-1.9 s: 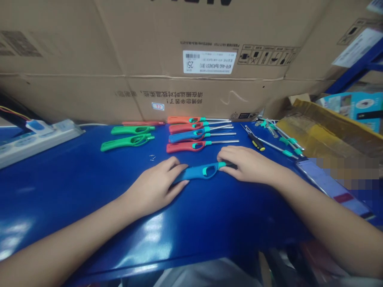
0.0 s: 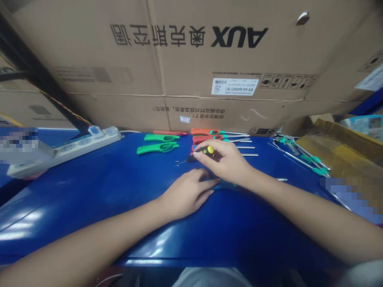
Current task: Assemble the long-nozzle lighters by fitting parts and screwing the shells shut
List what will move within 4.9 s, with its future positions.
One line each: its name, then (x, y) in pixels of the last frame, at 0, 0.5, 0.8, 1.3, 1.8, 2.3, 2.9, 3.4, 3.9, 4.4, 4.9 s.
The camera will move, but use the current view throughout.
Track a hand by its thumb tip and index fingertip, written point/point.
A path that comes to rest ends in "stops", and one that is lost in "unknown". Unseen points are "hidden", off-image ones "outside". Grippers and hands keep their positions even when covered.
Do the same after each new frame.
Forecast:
blue long-nozzle lighter: (227, 186) (225, 186) (225, 186) (233, 185) (236, 183) (236, 183) (236, 183) (236, 183) (236, 183) (234, 184) (229, 186)
black and yellow screwdriver: (197, 155) (197, 156) (198, 156) (225, 146) (235, 160) (235, 162) (238, 163) (242, 172) (226, 165) (231, 159) (228, 163)
left hand: (211, 191)/(221, 182) (209, 192)/(221, 182) (209, 192)/(221, 182) (215, 197)/(225, 185) (217, 188)/(217, 174) (215, 184)/(214, 183) (216, 192)/(216, 192) (218, 201)/(217, 202) (220, 199)/(218, 200) (219, 203)/(223, 180) (216, 197)/(223, 181)
right hand: (195, 155)/(195, 155) (196, 155)/(195, 154) (196, 154)/(196, 155) (240, 126)/(235, 140) (244, 139)/(239, 152) (244, 140)/(240, 152) (247, 142)/(243, 152) (244, 161)/(245, 151) (221, 174)/(213, 144) (226, 164)/(224, 138) (224, 166)/(218, 145)

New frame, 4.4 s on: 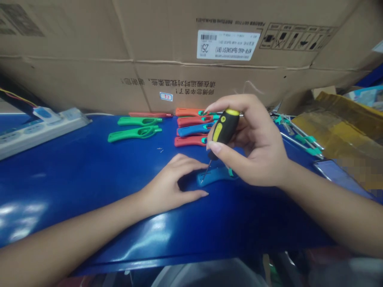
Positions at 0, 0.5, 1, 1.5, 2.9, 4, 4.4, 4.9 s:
black and yellow screwdriver: (216, 146) (212, 151) (212, 152) (210, 151) (213, 152) (209, 156) (212, 153) (224, 152)
left hand: (206, 195)/(210, 169) (203, 188)/(211, 169) (204, 189)/(211, 171) (203, 188)/(210, 172) (204, 189)/(203, 180) stops
right hand: (210, 152)/(207, 115) (209, 154)/(200, 126) (207, 162)/(197, 129) (204, 158)/(197, 132) (215, 147)/(197, 125) (218, 155)/(194, 134) (214, 155)/(198, 134) (217, 157)/(206, 133)

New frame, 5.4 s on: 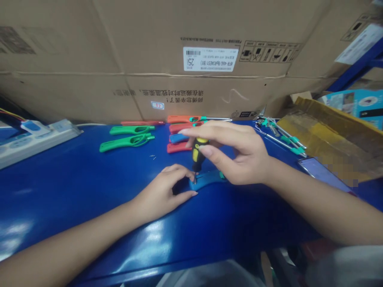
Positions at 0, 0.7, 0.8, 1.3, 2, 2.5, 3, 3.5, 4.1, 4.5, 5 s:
right hand: (204, 152)/(189, 140) (197, 160)/(186, 144) (197, 161)/(188, 145) (198, 155)/(185, 143) (202, 152)/(184, 145) (198, 153)/(184, 138) (197, 157)/(184, 149) (195, 158)/(179, 143) (198, 164)/(185, 150) (198, 156)/(182, 144) (195, 165)/(184, 152)

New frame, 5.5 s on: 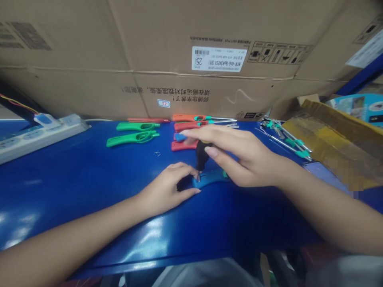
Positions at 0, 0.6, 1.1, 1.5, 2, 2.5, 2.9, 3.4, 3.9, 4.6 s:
blue long-nozzle lighter: (219, 175) (219, 175) (211, 180) (211, 179) (215, 176) (204, 182) (201, 183) (200, 184) (218, 171) (204, 140)
black and yellow screwdriver: hidden hidden hidden hidden hidden hidden hidden hidden (273, 119) (260, 143)
left hand: (199, 190)/(200, 181) (200, 191)/(200, 181) (200, 190)/(200, 181) (200, 190)/(199, 181) (200, 190)/(200, 181) (200, 190)/(200, 180) (200, 189)/(201, 178) (199, 190)/(201, 177) (193, 178)/(197, 167) (183, 145)/(185, 138)
right hand: (206, 158)/(186, 145) (209, 152)/(188, 142) (199, 168)/(188, 150) (200, 165)/(187, 145) (201, 161)/(182, 148) (195, 169)/(193, 159) (191, 172)/(187, 162) (194, 175)/(181, 165) (262, 122)/(260, 123) (255, 147)/(253, 146)

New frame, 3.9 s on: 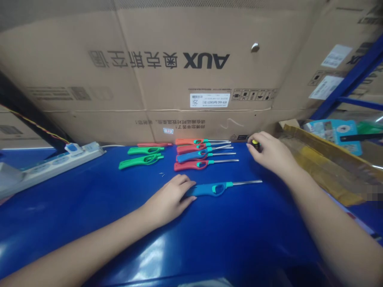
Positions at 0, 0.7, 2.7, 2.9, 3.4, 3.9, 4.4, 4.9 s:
blue long-nozzle lighter: (215, 189) (202, 161) stops
black and yellow screwdriver: (254, 143) (249, 162) hidden hidden (259, 157) stops
green lighter shell half: (139, 161) (139, 161) (141, 161) (140, 163) (197, 186) (200, 188) (204, 179) (205, 205)
green lighter shell half: (142, 163) (142, 163) (144, 163) (142, 166) (198, 190) (200, 192) (202, 186) (201, 184)
left hand: (194, 196)/(197, 185) (184, 166)/(186, 159) (139, 168)/(136, 160) (135, 168)/(132, 166) (188, 194)/(193, 185) (189, 197)/(195, 183) (190, 193)/(192, 173) (190, 191)/(193, 175)
right hand: (249, 145)/(248, 145) (249, 166)/(247, 164) (240, 166)/(246, 170) (242, 171)/(249, 174) (215, 200)/(210, 188) (213, 197)/(217, 195) (217, 174)/(219, 177) (213, 196)/(218, 196)

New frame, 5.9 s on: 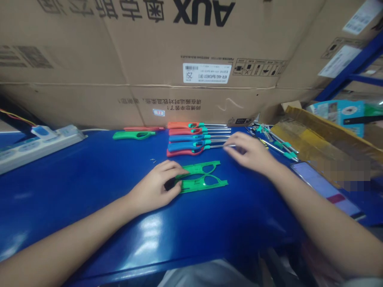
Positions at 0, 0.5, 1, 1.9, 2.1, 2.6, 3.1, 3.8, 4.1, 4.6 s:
metal lighter nozzle with wires: hidden hidden (276, 139) (274, 136) (265, 140) (265, 139) (269, 133) (216, 164) (215, 169) (215, 170)
left hand: (182, 182)/(190, 175) (188, 195)/(198, 182) (188, 193)/(198, 182) (188, 193)/(194, 183) (186, 193)/(194, 183) (186, 192)/(194, 182) (187, 193)/(194, 183) (187, 186)/(192, 170) (190, 186)/(196, 192) (188, 182)/(195, 187)
right hand: (227, 150)/(224, 150) (264, 145)/(264, 142) (247, 141)/(250, 141) (266, 135)/(267, 136) (257, 132)/(258, 132) (255, 138)/(259, 143) (260, 134)/(264, 133) (221, 165)/(213, 164) (219, 171)/(213, 169) (219, 172)/(212, 169)

